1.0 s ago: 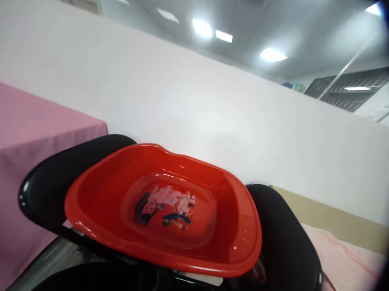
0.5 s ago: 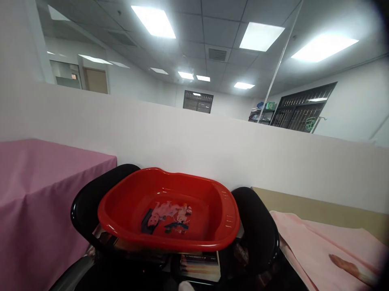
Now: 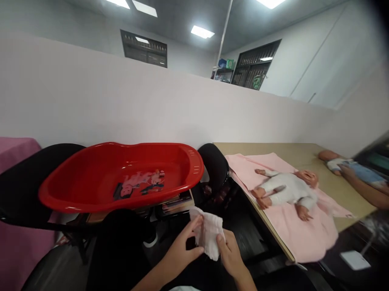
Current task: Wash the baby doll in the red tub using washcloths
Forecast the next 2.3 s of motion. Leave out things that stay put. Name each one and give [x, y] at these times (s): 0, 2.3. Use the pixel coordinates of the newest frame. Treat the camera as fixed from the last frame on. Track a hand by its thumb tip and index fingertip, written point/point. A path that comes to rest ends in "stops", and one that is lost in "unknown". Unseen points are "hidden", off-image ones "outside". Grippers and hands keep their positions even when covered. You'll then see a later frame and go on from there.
pale pink washcloth: [208, 232] [290, 232]
left hand: [201, 250]/[202, 216] [270, 201]/[265, 193]
right hand: [216, 235]/[209, 249] [320, 196]/[315, 204]

